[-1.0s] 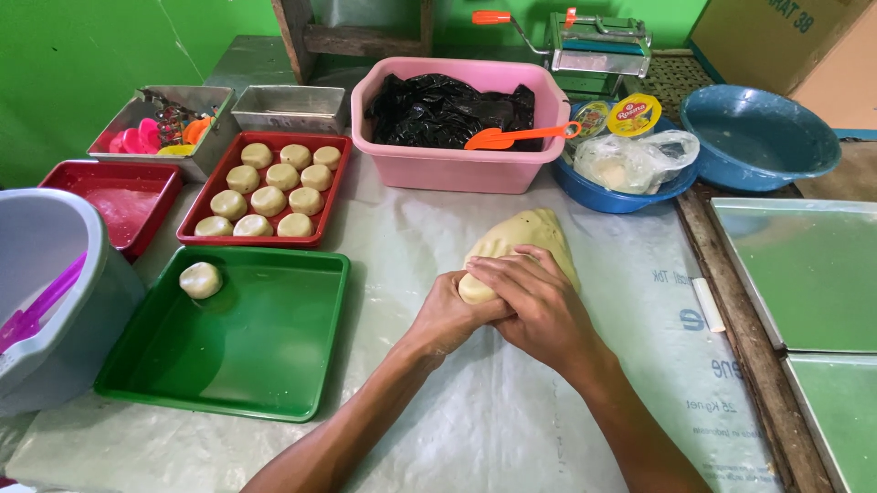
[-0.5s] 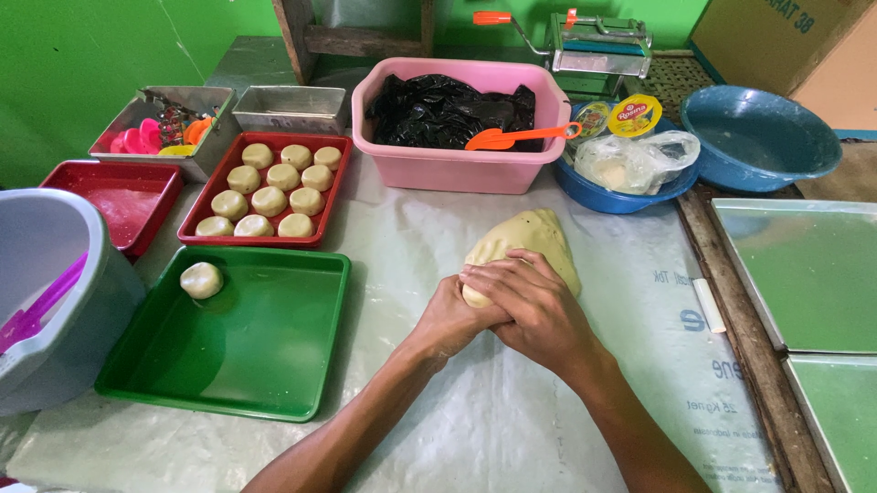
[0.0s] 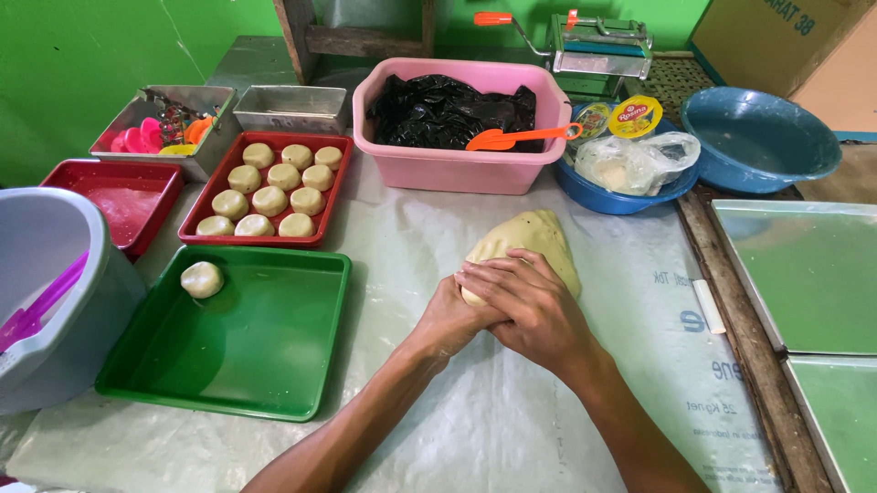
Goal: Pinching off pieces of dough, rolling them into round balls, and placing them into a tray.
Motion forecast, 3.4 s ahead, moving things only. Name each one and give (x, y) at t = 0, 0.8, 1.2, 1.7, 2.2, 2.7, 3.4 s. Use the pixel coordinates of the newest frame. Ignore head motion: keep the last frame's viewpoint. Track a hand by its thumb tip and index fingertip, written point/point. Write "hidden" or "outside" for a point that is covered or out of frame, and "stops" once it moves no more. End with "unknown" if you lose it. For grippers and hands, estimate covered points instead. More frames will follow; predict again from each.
small round dough ball: (478, 290) (479, 286) (478, 285) (481, 291) (496, 289) (509, 295) (509, 291)
left hand: (531, 309)/(505, 297) (525, 303)/(500, 289) (528, 302)/(504, 284) (472, 249)/(490, 246) (502, 281)/(482, 240) (517, 298)/(491, 238) (518, 308)/(489, 243)
right hand: (469, 301)/(458, 277) (484, 298)/(465, 268) (489, 297)/(470, 260) (477, 314)/(477, 262) (470, 315)/(469, 255) (470, 308)/(477, 272) (477, 298)/(480, 269)

